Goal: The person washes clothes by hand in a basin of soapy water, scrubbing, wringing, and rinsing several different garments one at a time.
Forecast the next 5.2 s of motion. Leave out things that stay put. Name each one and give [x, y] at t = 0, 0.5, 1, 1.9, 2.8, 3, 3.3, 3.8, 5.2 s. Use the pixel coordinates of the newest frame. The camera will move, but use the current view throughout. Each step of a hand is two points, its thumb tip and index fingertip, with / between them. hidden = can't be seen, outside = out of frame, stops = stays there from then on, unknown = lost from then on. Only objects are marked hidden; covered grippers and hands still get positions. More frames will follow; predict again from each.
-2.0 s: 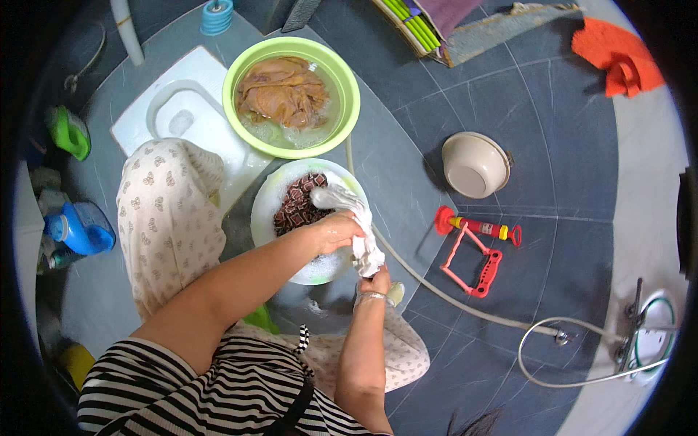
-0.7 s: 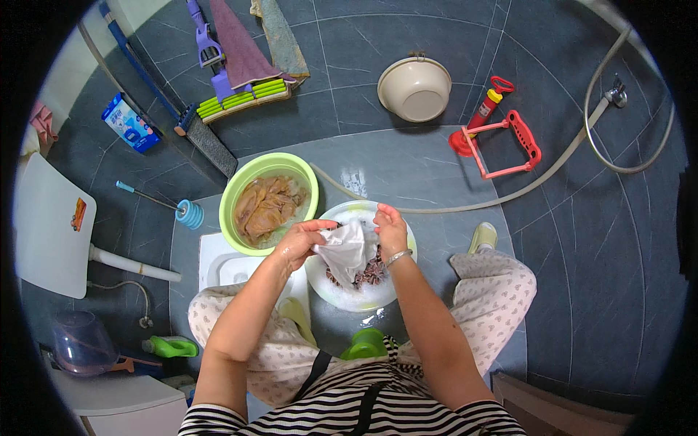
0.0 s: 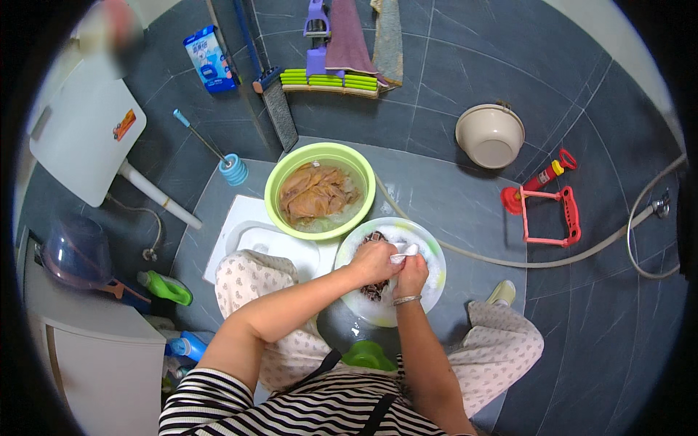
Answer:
white garment: [406, 254] [419, 257] [411, 265] [408, 238] [399, 252] [403, 242] [402, 243] [393, 264] [412, 233]
left hand: [399, 266]/[391, 260] [406, 268]/[407, 257] [414, 283]/[415, 286] [383, 240]/[385, 247] [394, 250]/[403, 231] [400, 249]/[404, 215] [366, 252]/[360, 216] [391, 305]/[414, 284] [390, 217]/[382, 209]
right hand: [411, 252]/[404, 252] [428, 242]/[411, 239] [416, 248]/[401, 244] [450, 201]/[440, 188] [399, 269]/[423, 256] [411, 256]/[423, 242] [455, 222]/[457, 218] [408, 272]/[416, 261] [459, 228]/[452, 222]

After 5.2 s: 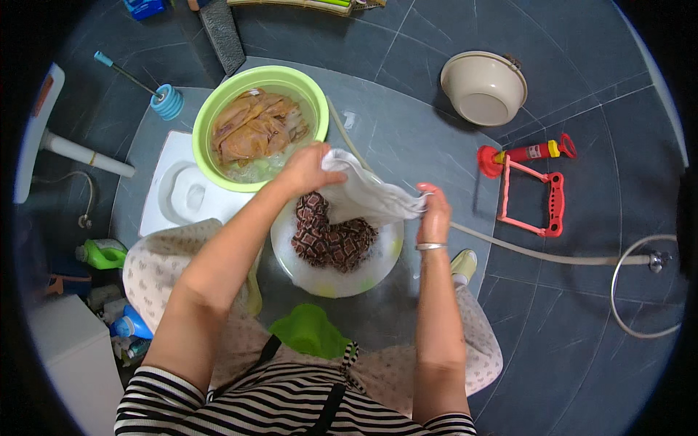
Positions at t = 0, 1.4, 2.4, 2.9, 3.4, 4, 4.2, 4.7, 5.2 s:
white garment: [365, 196] [355, 210] [389, 254] [370, 231] [392, 256] [345, 185] [266, 149] stops
brown patterned garment: [330, 238] [330, 238] [330, 238] [330, 238] [330, 238] [330, 238] [321, 232] [322, 218] [328, 223]
left hand: [338, 174]/[329, 161] [364, 237]/[366, 244] [364, 235]/[387, 246] [371, 266]/[361, 254] [385, 266]/[385, 268] [322, 192]/[310, 182] [296, 170]/[276, 166] [335, 252]/[334, 223] [336, 231]/[325, 224]
right hand: [427, 198]/[419, 188] [362, 232]/[366, 222] [391, 233]/[373, 221] [370, 227]/[375, 208] [384, 241]/[382, 223] [367, 219]/[366, 212] [323, 266]/[319, 244] [353, 246]/[351, 227] [353, 224]/[357, 222]

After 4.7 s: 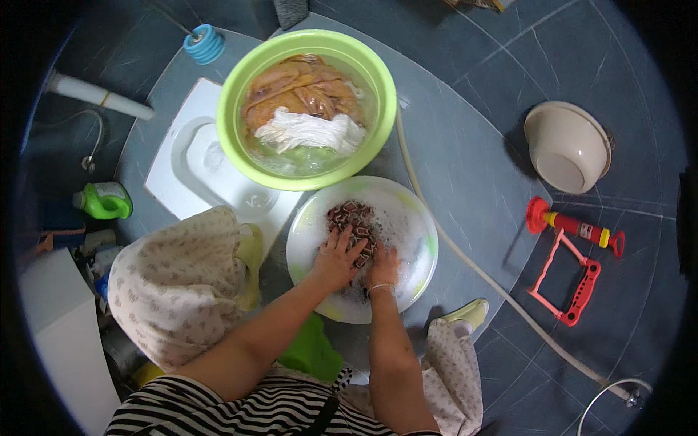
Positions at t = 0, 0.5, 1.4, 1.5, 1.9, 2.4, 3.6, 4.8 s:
brown patterned garment: [353, 234] [359, 247] [342, 271] [352, 267] [340, 285] [359, 277] [362, 302] [376, 335]
left hand: [355, 271]/[364, 241] [364, 254]/[354, 238] [382, 280]/[392, 289] [377, 270]/[384, 274] [361, 261]/[386, 288] [383, 276]/[395, 281] [384, 332]/[369, 318] [413, 305]/[423, 297]
right hand: [375, 265]/[379, 244] [384, 247]/[388, 244] [375, 304]/[383, 299] [393, 287]/[400, 281] [367, 305]/[380, 289] [398, 274]/[405, 274] [400, 283]/[396, 274] [389, 313]/[393, 291]

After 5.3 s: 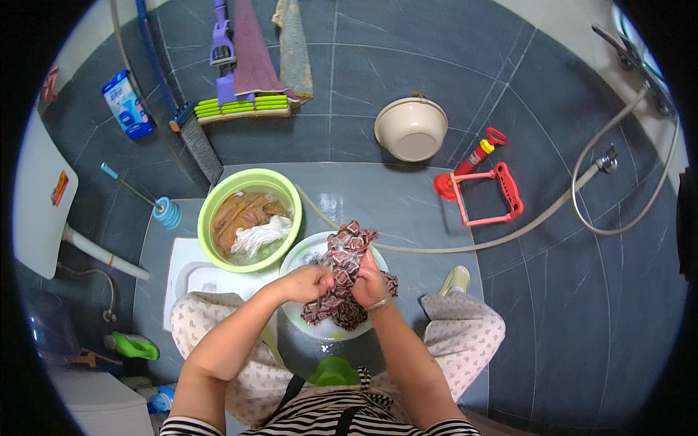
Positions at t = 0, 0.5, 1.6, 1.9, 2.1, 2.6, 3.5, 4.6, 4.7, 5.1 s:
brown patterned garment: [346, 277] [345, 290] [350, 286] [348, 287] [351, 288] [346, 293] [336, 278] [345, 219] [342, 231] [337, 271]
left hand: [329, 292]/[326, 287] [326, 267]/[326, 268] [319, 245]/[321, 247] [305, 243]/[308, 241] [322, 277]/[337, 259] [306, 272]/[315, 271] [322, 241]/[328, 241] [376, 125]/[379, 101] [364, 169]/[365, 155] [332, 294]/[325, 262]
right hand: [357, 271]/[354, 236] [357, 273]/[357, 252] [338, 301]/[339, 295] [345, 307]/[338, 294] [348, 314]/[336, 304] [386, 305]/[378, 294] [348, 287]/[345, 270] [364, 199]/[380, 138] [364, 232]/[364, 210] [343, 291]/[348, 271]

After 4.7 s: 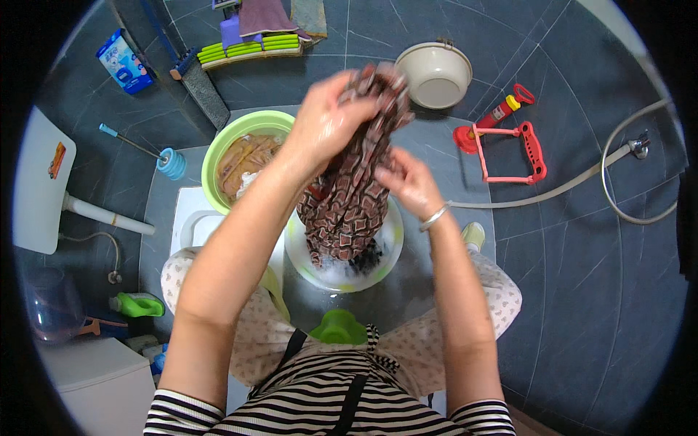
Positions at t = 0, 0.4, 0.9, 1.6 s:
brown patterned garment: [353, 174] [346, 219] [342, 244] [343, 220]
left hand: [383, 102]/[385, 88] [338, 244]/[333, 209] [336, 250]/[335, 235] [342, 226]/[325, 213]
right hand: [378, 176]/[379, 153] [351, 241]/[357, 220] [351, 268]/[351, 257] [357, 220]/[364, 209]

